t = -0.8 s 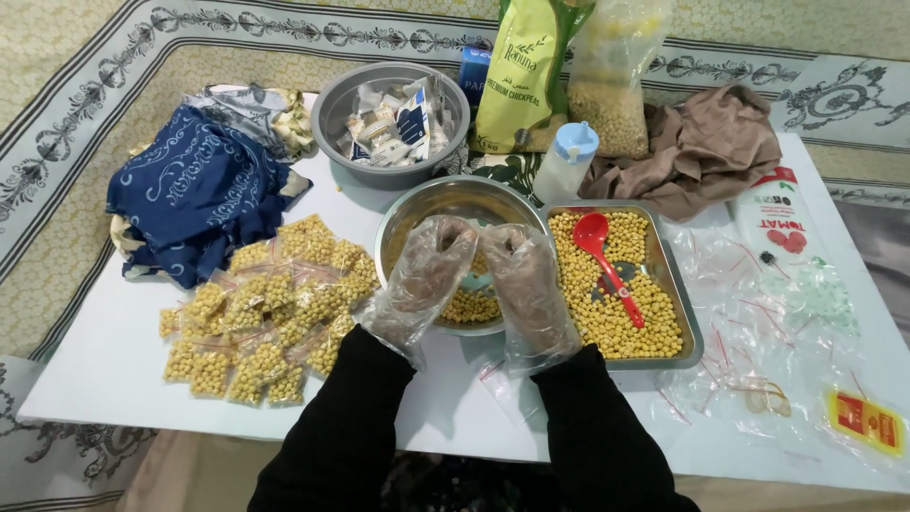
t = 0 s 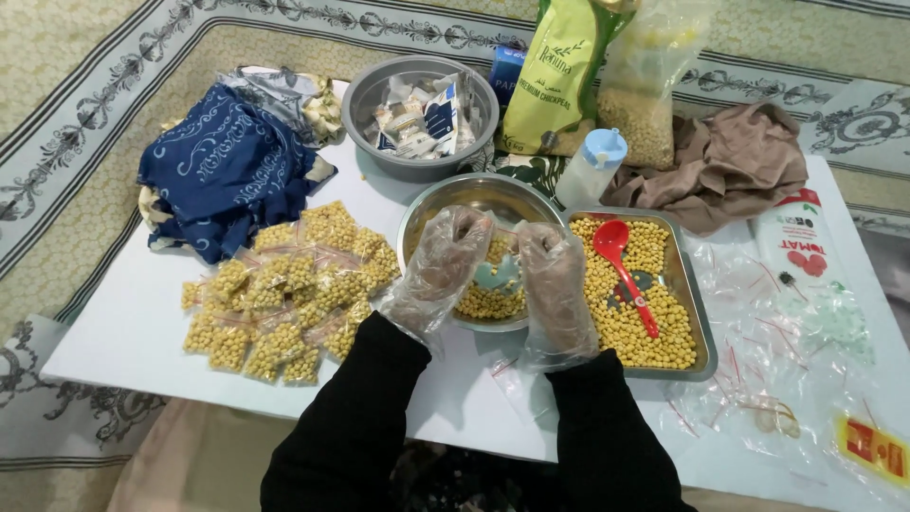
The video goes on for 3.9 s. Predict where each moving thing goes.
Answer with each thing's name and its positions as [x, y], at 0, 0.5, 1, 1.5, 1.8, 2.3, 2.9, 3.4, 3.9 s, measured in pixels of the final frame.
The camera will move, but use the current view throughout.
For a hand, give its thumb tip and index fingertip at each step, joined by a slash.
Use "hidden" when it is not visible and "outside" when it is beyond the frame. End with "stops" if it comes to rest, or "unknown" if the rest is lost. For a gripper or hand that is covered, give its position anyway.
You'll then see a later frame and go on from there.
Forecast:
small clear bag of chickpeas: [499, 247] [503, 260] [458, 261] [337, 286] hidden hidden hidden hidden hidden
small empty clear zip bag: hidden hidden hidden hidden hidden hidden hidden [779, 355] [812, 339]
left hand: [489, 220]/[493, 232] [499, 233]/[501, 240] [470, 264]/[458, 251] [344, 304]/[309, 279] [341, 301]/[323, 286] [376, 303]/[372, 281] [715, 352]/[726, 343] [778, 343]/[763, 347] [827, 307]/[829, 306]
right hand: [513, 228]/[511, 242] [499, 237]/[501, 251] [461, 236]/[468, 260] [343, 260]/[338, 279] [350, 269]/[343, 265] [448, 270]/[428, 259] [765, 338]/[751, 356] [779, 350]/[759, 352] [818, 320]/[821, 322]

